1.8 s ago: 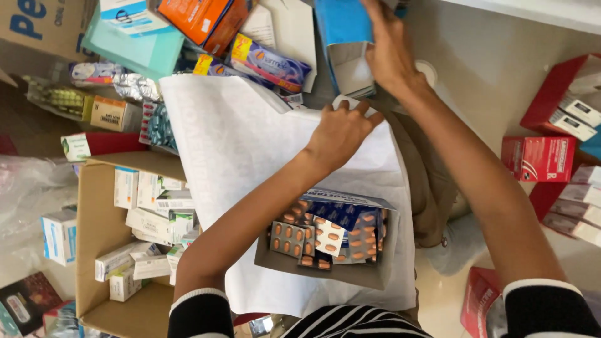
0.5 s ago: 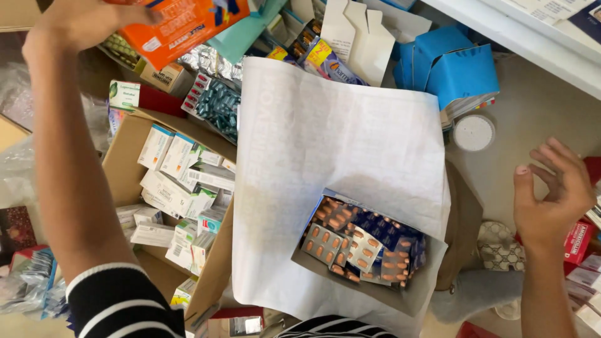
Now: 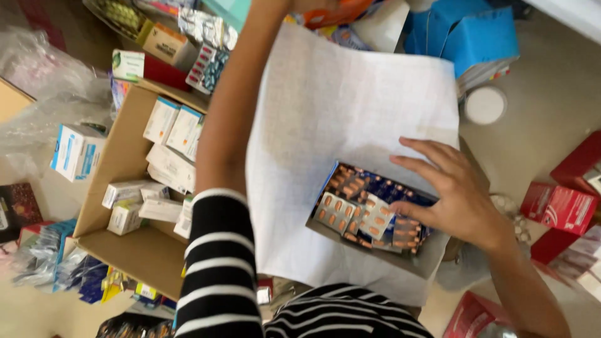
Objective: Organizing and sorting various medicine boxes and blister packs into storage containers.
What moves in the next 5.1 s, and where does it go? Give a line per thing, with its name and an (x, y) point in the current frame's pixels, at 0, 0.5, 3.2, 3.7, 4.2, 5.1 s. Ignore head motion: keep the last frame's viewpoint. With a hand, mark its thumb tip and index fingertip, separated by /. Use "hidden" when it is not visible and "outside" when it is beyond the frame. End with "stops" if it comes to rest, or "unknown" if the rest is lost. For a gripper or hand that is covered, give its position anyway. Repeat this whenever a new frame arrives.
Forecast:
blue paracetamol box: (377, 219) (382, 207) hidden (380, 184) (357, 183) (315, 187)
large white paper sheet: (355, 155) (355, 155) (355, 155) (312, 175) (323, 159) (345, 136)
bunch of blue blister packs: (371, 212) (377, 203) hidden (390, 189) (355, 196) (314, 199)
right hand: (398, 197)/(399, 155) (423, 165)/(402, 160) unknown

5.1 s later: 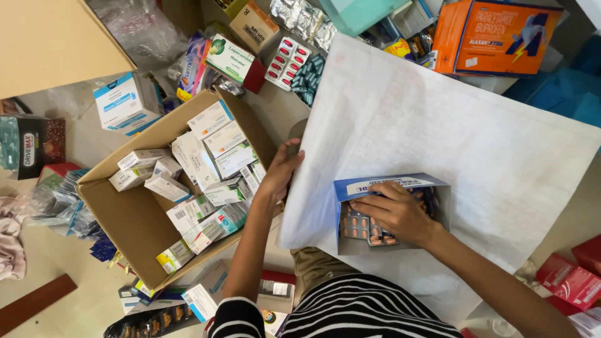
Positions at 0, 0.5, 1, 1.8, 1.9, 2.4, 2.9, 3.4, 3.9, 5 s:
blue paracetamol box: (392, 214) (393, 207) (402, 213) (398, 211) (401, 211) (406, 211) (400, 207) (386, 198) (392, 199) (383, 206)
teal plastic folder: (362, 13) (362, 13) outside outside outside outside outside outside outside hidden
bunch of blue blister packs: (380, 223) (387, 212) (397, 219) (393, 217) (395, 216) (398, 216) (392, 211) (382, 199) (384, 202) (384, 209)
left hand: (306, 154)/(303, 145) (314, 144)/(316, 130) (371, 8)/outside outside outside outside (384, 142)/(387, 119) (358, 210)/(358, 191) (364, 209)/(363, 191) (372, 210)/(369, 194)
right hand: (368, 210)/(355, 203) (363, 202)/(355, 194) (372, 213)/(364, 205) (371, 208)/(361, 201) (373, 209)/(362, 201) (375, 209)/(366, 201) (371, 194)/(361, 184) (377, 220)/(378, 194) (382, 214)/(381, 194) (381, 211)/(377, 206)

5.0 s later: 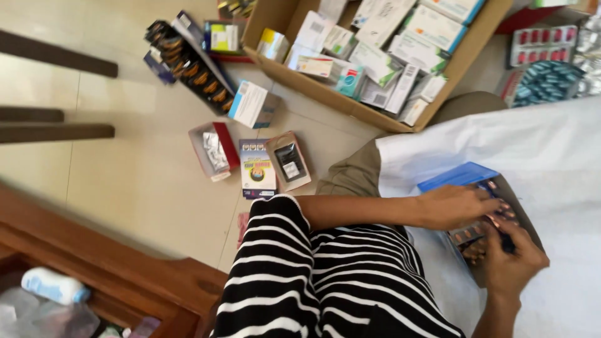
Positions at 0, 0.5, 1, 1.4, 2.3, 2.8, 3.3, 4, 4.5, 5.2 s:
blue paracetamol box: (482, 222) (487, 219) (508, 223) (508, 223) (508, 223) (508, 223) (508, 223) (508, 223) (508, 223) (517, 218)
blue-backed blister pack of orange tablets: hidden hidden (495, 198) (537, 192) (558, 214) (511, 215) (497, 224) hidden hidden hidden
blue-backed blister pack of orange tablets: hidden hidden (498, 234) (552, 262) (578, 265) (548, 242) (526, 223) hidden hidden hidden
bunch of blue blister packs: (484, 225) (489, 225) (499, 227) (499, 227) (499, 227) (499, 227) (524, 219) (532, 239) (576, 252) (592, 255)
left hand: (482, 218)/(500, 208) (483, 222)/(518, 208) (495, 196)/(511, 183) (517, 182)/(517, 180) (534, 229)/(566, 218) (499, 209)/(547, 202) (484, 215)/(552, 195) (497, 232)/(525, 221) (519, 229)/(539, 225) (502, 189)/(523, 153)
right hand: (489, 228)/(495, 222) (471, 222)/(495, 213) (508, 242)/(519, 241) (555, 265)/(575, 270) (551, 280)/(592, 278) (534, 253)/(569, 244) (517, 229)/(551, 226) (497, 235)/(516, 225) (516, 250)/(541, 244) (553, 270)/(582, 272)

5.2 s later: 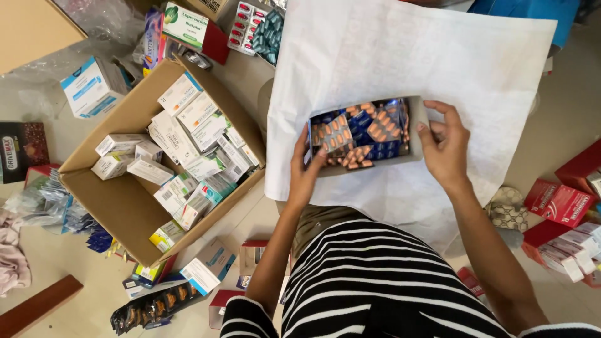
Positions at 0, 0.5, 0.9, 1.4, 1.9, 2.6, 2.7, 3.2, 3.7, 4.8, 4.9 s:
blue paracetamol box: (366, 135) (356, 107) (348, 88) (338, 74) (298, 71) (332, 71) (334, 70) (324, 66) (327, 70) (314, 76) (314, 77)
bunch of blue blister packs: (362, 135) (350, 118) (361, 122) (378, 129) stops
silver blister pack of orange tablets: hidden hidden hidden hidden (398, 40) (388, 72) (378, 72) (363, 67) (366, 70) (356, 80) (356, 81)
small two-tablet blister strip: hidden hidden hidden hidden hidden hidden hidden hidden (427, 85) (392, 40) (392, 40)
left hand: (324, 152)/(305, 125) (311, 144)/(287, 100) (335, 149)/(289, 114) (332, 138)/(293, 115) (268, 127)/(261, 106) (293, 120)/(270, 92) (295, 119)/(271, 91) (284, 114)/(265, 87) (289, 117)/(268, 90) (267, 120)/(264, 98) (267, 120)/(263, 98)
right hand: (419, 125)/(425, 104) (421, 95)/(432, 79) (430, 47)/(386, 45) (423, 32)/(382, 31) (404, 51)/(414, 30) (406, 88)/(400, 85) (392, 94)/(385, 86) (407, 143)/(405, 124) (437, 105)/(438, 99) (411, 123)/(409, 87) (403, 128)/(410, 93)

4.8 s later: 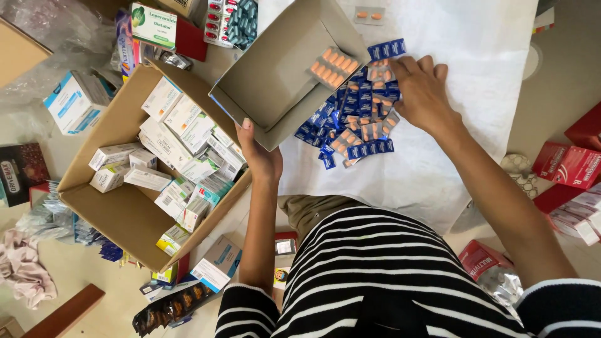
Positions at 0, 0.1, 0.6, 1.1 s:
blue-backed blister pack: (393, 91) (388, 95) (390, 86) (415, 95)
right hand: (399, 104)/(392, 66) (393, 110)/(394, 72) (403, 96)/(406, 72) (434, 93)/(431, 73)

